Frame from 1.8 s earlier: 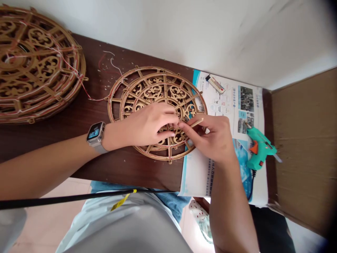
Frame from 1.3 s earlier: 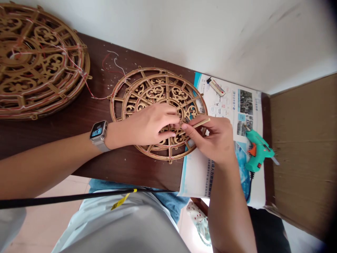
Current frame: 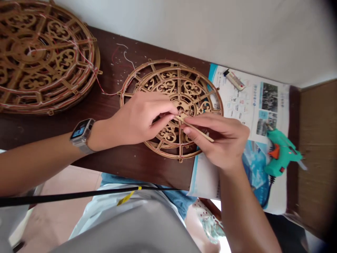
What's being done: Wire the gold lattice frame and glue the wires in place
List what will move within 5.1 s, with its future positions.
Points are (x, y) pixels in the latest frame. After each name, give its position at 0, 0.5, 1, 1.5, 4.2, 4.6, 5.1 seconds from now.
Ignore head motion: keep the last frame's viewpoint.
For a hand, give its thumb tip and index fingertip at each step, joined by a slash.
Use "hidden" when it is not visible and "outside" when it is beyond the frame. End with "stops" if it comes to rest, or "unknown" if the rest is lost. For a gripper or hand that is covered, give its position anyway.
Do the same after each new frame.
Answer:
thin wooden stick: (194, 129) (177, 138) (179, 132) (186, 126) (216, 165) (198, 162) (199, 161)
left hand: (176, 114)/(177, 119) (164, 117)/(164, 124) (162, 114)/(160, 124) (164, 113)/(165, 119) (169, 157)/(183, 147) (170, 155)/(182, 147) (169, 154)/(182, 148)
right hand: (183, 129)/(182, 122) (170, 137)/(168, 132) (173, 133)/(166, 126) (179, 129)/(170, 120) (203, 164)/(203, 157) (187, 161)/(188, 156) (188, 159)/(188, 157)

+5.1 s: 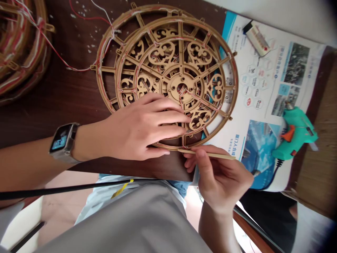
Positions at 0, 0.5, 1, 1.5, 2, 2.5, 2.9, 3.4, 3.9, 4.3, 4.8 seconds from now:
thin wooden stick: (206, 154) (205, 158) (203, 159) (200, 157) (202, 159) (199, 162) (212, 163) (215, 162) (214, 160) (215, 161) (215, 164)
left hand: (170, 147)/(186, 139) (170, 147)/(186, 139) (172, 147)/(185, 138) (172, 148)/(184, 136) (171, 147)/(185, 136) (173, 148)/(185, 134) (170, 147)/(190, 135) (171, 148)/(190, 134) (171, 149)/(191, 132) (172, 147)/(189, 135) (171, 148)/(187, 135)
right hand: (193, 151)/(193, 149) (190, 154)/(191, 151) (190, 154)/(189, 152) (187, 154)/(186, 150) (189, 153)/(188, 152) (189, 157)/(184, 152) (198, 155)/(198, 152) (200, 155)/(201, 151) (201, 154)/(200, 153) (202, 154)/(201, 153) (203, 155)/(202, 156)

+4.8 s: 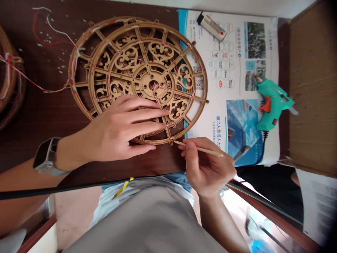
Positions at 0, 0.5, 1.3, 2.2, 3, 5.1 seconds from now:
thin wooden stick: (198, 148) (195, 147) (188, 151) (175, 156) (162, 155) hidden
left hand: (156, 143)/(166, 127) (156, 142)/(167, 126) (155, 144)/(167, 128) (140, 139)/(155, 131) (142, 139)/(155, 129) (100, 79)/(114, 82)
right hand: (186, 143)/(184, 143) (183, 143)/(180, 142) (177, 146)/(173, 145) (164, 150)/(160, 146) (153, 151)/(146, 146) unknown

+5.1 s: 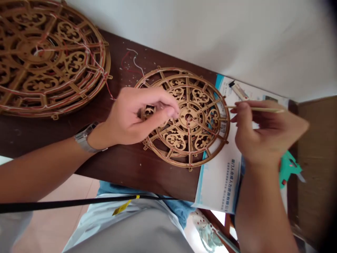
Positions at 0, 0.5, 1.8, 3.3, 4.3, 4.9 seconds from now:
gold lattice frame: (186, 118) (186, 118) (195, 112) (216, 106) (200, 111) (196, 108)
thin wooden stick: hidden (252, 112) (270, 111) (283, 113) (251, 118) hidden
left hand: (172, 112)/(183, 117) (159, 85)/(153, 93) unknown

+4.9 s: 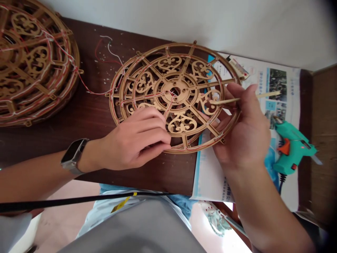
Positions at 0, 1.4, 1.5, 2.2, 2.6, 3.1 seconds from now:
gold lattice frame: (178, 95) (179, 94) (179, 92) (176, 92) (175, 101) (178, 102)
left hand: (167, 143)/(166, 146) (163, 147)/(166, 150) (162, 147)/(166, 152) (161, 144)/(174, 144) (158, 151)/(172, 159) (163, 144)/(172, 141)

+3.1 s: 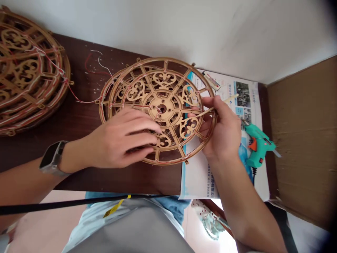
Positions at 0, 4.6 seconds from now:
gold lattice frame: (162, 110) (180, 86)
thin wooden stick: (216, 107) (241, 103)
left hand: (150, 147)/(157, 144) (126, 99)/(124, 73)
right hand: (216, 94)/(204, 100) (246, 90)/(228, 96)

